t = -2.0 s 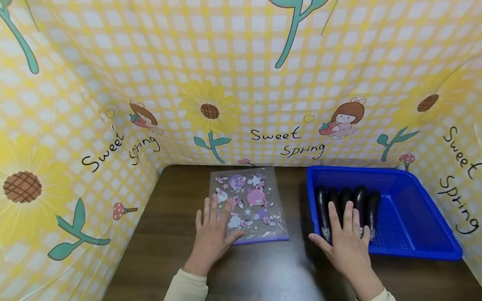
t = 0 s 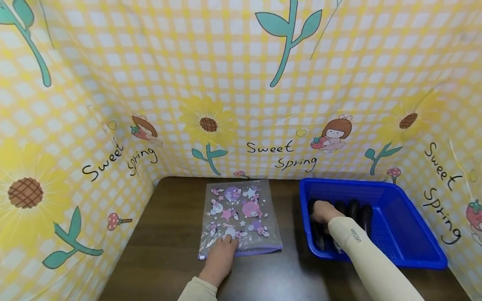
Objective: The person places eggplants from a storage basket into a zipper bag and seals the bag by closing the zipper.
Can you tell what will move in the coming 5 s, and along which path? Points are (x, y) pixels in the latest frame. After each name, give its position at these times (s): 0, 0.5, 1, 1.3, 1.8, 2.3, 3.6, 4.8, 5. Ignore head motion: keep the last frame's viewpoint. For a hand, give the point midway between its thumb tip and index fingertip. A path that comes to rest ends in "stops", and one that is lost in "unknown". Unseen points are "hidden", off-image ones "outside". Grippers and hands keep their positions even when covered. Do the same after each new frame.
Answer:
dark purple eggplant: hidden hidden hidden (318, 215) (317, 211) (318, 215) (272, 266) (267, 255) (267, 252)

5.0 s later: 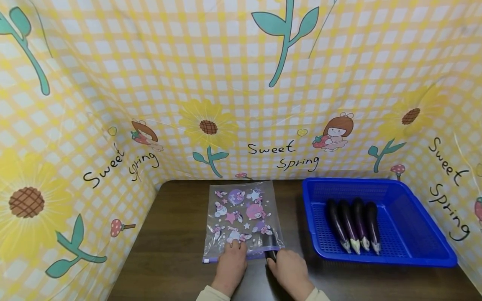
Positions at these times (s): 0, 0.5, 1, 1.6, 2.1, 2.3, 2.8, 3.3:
dark purple eggplant: (271, 254) (269, 249) (269, 248) (271, 234) (270, 225) (270, 225) (268, 220) (268, 220)
right hand: (265, 258) (263, 253) (263, 271) (265, 258) (267, 253) (267, 254) (271, 252) (271, 243)

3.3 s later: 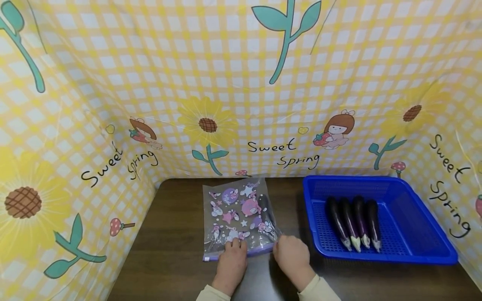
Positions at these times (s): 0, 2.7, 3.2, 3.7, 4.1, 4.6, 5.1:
dark purple eggplant: (337, 222) (327, 222) (330, 216) (330, 210) (330, 206) (330, 205) (324, 213)
right hand: (272, 242) (320, 222) (320, 216) unknown

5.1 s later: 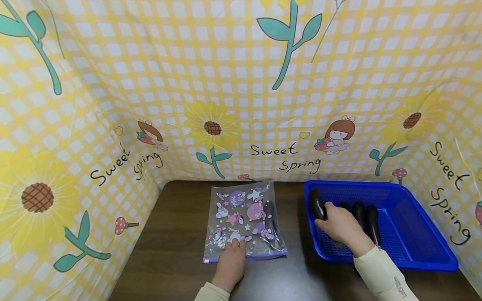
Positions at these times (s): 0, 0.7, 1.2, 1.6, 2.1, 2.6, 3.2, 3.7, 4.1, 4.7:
dark purple eggplant: (324, 216) (310, 232) (297, 240) (283, 263) (271, 284) (267, 276) (267, 258) stops
right hand: (311, 215) (298, 231) (286, 242) (274, 266) (264, 285) (260, 272) (260, 262) (259, 260) (266, 271) (268, 274)

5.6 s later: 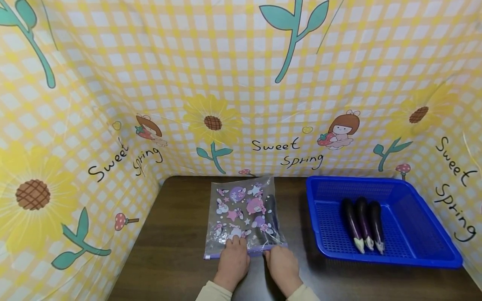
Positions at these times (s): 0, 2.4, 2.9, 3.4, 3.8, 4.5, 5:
dark purple eggplant: (352, 223) hidden hidden (347, 216) (343, 213) (314, 231) (289, 253)

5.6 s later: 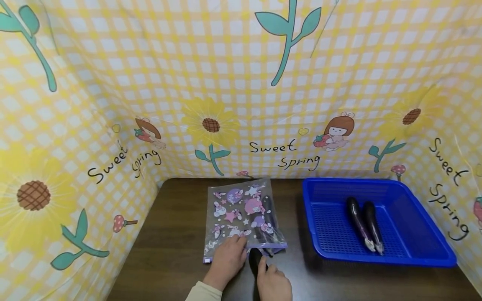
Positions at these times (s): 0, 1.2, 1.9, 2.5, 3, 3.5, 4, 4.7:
dark purple eggplant: (258, 273) (260, 257) (257, 251) (252, 238) (252, 237) (251, 232) stops
right hand: (257, 261) (253, 279) (253, 264) (245, 259) (249, 261) (245, 255) (245, 252) (263, 258)

